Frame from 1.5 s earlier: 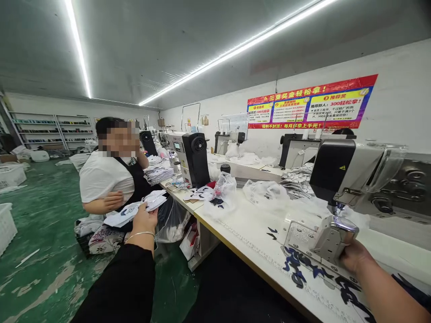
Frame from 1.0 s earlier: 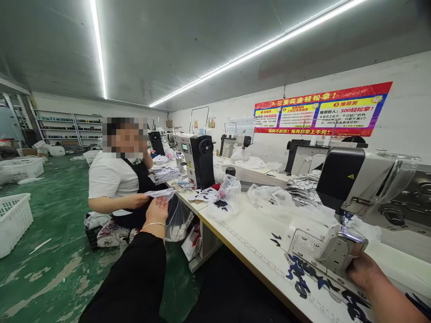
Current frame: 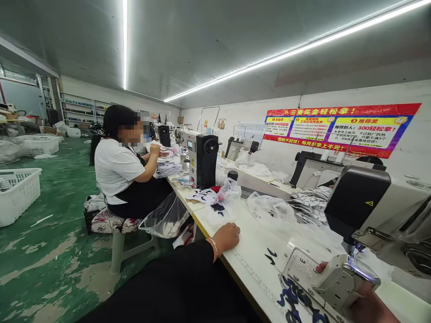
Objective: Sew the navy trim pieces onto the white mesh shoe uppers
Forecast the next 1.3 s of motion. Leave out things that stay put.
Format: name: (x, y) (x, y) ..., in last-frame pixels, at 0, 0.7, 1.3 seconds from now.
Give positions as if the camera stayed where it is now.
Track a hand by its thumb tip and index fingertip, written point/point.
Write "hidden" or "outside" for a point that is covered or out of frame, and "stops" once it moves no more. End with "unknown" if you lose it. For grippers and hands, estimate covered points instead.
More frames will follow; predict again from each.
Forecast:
right hand: (339, 275)/(330, 265) (340, 264)/(332, 263) unknown

